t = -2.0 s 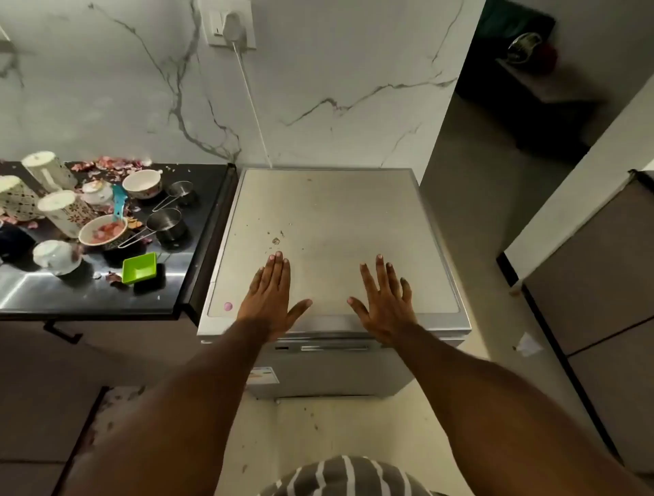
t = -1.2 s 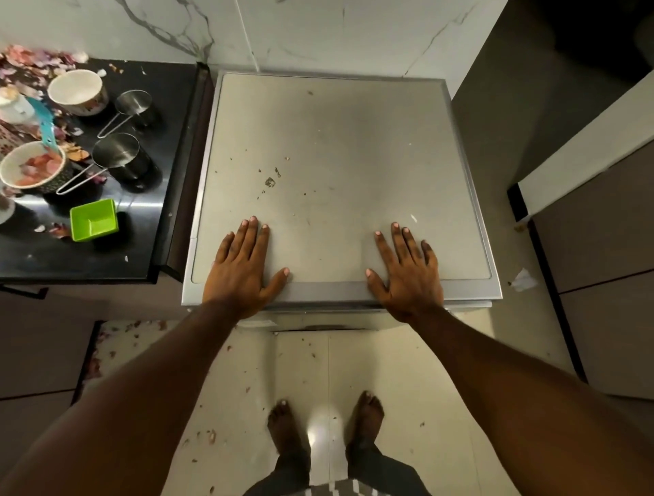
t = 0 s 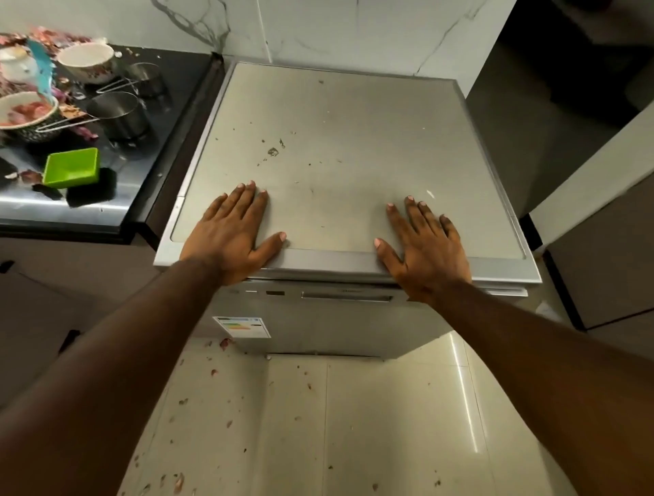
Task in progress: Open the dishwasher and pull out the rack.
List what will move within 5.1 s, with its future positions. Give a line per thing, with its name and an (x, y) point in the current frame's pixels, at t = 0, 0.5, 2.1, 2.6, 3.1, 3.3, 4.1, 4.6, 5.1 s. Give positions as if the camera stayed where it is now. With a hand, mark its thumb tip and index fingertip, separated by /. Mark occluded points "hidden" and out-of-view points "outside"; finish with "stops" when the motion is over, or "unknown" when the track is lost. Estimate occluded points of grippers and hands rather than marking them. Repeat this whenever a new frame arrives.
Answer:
stainless dishwasher door: (327, 322) (327, 322) (314, 317) (326, 390) (338, 459) (331, 450) (325, 437) (327, 441) (323, 460)
left hand: (281, 230)/(261, 186) (283, 232)/(264, 185) (292, 276)/(280, 206) unknown
right hand: (382, 239)/(395, 202) (382, 237)/(394, 201) (378, 285)/(360, 278) unknown

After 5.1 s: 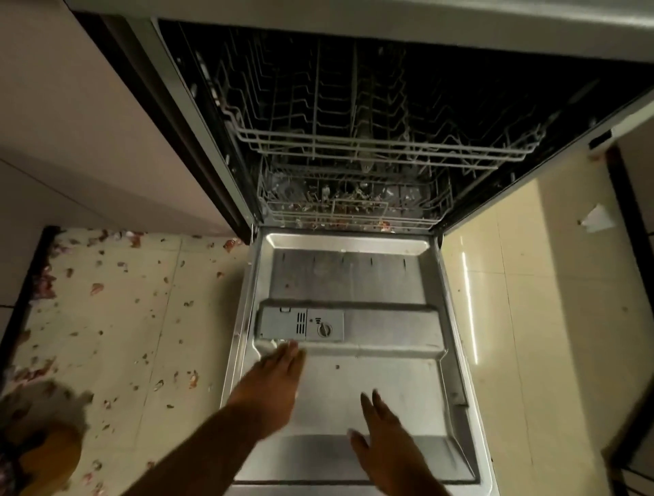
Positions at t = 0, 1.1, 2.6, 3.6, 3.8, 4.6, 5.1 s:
upper wire rack with spray arm: (373, 107) (375, 142) (373, 241) (373, 244) (373, 217) (363, 130) (367, 127)
lower wire rack with basket: (353, 199) (353, 199) (353, 199) (353, 199) (353, 199) (343, 190) (353, 241)
left hand: (301, 382)/(308, 337) (319, 265)/(326, 195) (306, 419)/(303, 373) (323, 401)/(343, 376) (326, 397)/(343, 368) (352, 233)/(347, 205) (351, 294)/(350, 285)
right hand: (346, 420)/(367, 382) (395, 257)/(413, 206) (387, 431)/(408, 384) (397, 394)/(392, 379) (398, 355)/(394, 340) (381, 193)/(380, 167) (378, 183)/(372, 180)

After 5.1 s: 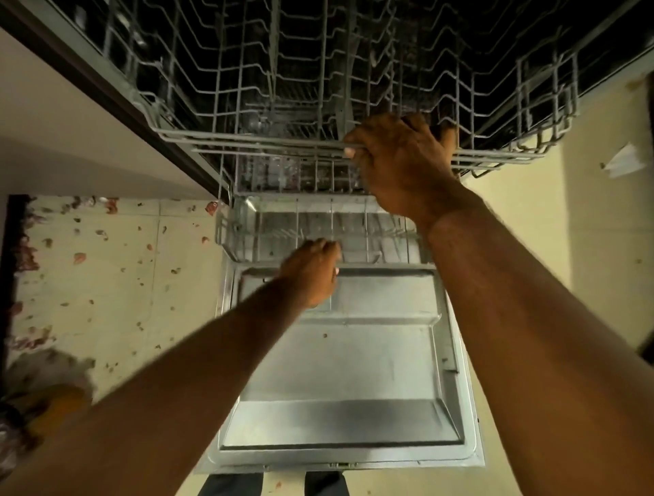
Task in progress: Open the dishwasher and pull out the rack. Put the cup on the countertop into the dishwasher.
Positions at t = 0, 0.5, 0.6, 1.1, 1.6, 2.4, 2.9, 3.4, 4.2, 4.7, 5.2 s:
upper wire rack with spray arm: (342, 61) (348, 57) (350, 52) (351, 86) (358, 192) (354, 237) (372, 218) stops
lower wire rack with basket: (332, 210) (330, 280) (328, 292) (319, 315) (318, 314) (311, 286) stops
left hand: (332, 269)/(332, 257) (330, 356)/(337, 341) (330, 369)/(337, 352) (333, 406)/(334, 355) (331, 410)/(331, 356) (297, 494)/(328, 434) outside unknown
right hand: (353, 142)/(347, 136) (352, 144)/(346, 141) (352, 144)/(350, 140) (356, 196)/(361, 196) (369, 379)/(365, 362) (356, 473)/(366, 417) outside unknown

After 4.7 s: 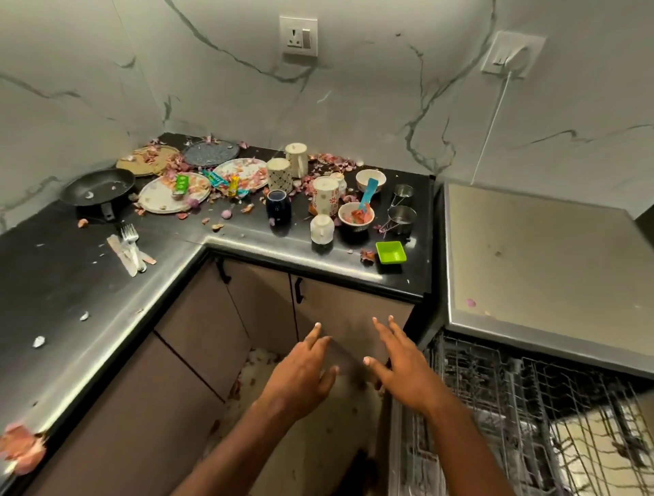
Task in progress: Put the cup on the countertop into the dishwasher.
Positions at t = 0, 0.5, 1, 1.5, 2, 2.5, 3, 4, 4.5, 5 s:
small white cup: (322, 229) (322, 229) (325, 229) (378, 228) (479, 294) (537, 407) (541, 495) (515, 491) (517, 488) (518, 484)
left hand: (337, 367)/(329, 333) (351, 265)/(343, 241) (330, 231)/(326, 210) (369, 244)/(389, 209) (451, 305)/(492, 274) (500, 403)/(548, 381) (491, 383)/(527, 366) (492, 372)/(517, 353) (495, 362)/(525, 346) (454, 291)/(471, 270)
right hand: (364, 358)/(375, 315) (378, 280)/(384, 252) (368, 230)/(372, 218) (388, 213)/(398, 213) (457, 285)/(490, 282) (516, 397)/(554, 404) (521, 490)/outside (502, 495)/(528, 493) (503, 486)/(537, 490) (515, 340)/(546, 335)

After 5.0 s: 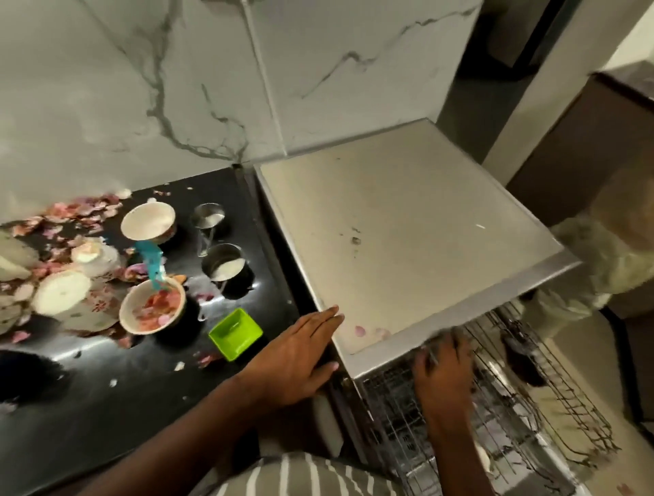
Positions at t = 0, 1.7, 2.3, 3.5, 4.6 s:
dark blue mug: (15, 376) (112, 329) (379, 369) (445, 401) hidden
left hand: (336, 361)/(339, 313) (117, 374)/(104, 316) (354, 409)/(393, 336) (394, 366)/(390, 303) (305, 377)/(299, 314)
right hand: (417, 350)/(438, 323) (198, 357)/(206, 308) (347, 378)/(384, 337) (449, 409)/(454, 383) (398, 356)/(401, 335)

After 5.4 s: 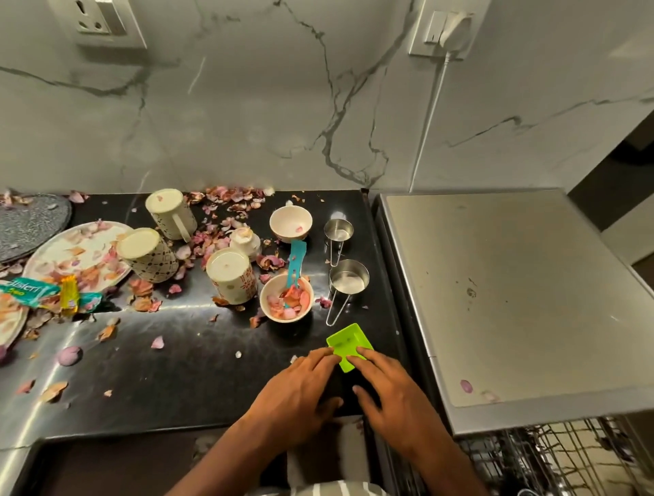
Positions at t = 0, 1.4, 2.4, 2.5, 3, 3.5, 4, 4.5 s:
green square cup: (349, 346) (379, 363) outside outside outside outside outside outside
left hand: (342, 397)/(344, 350) (362, 379)/(360, 367) outside/(624, 495) outside outside outside outside/(593, 443) (384, 380)/(377, 330)
right hand: (357, 387)/(349, 354) (382, 385)/(387, 378) outside outside outside outside (593, 487)/(606, 456) (412, 380)/(409, 350)

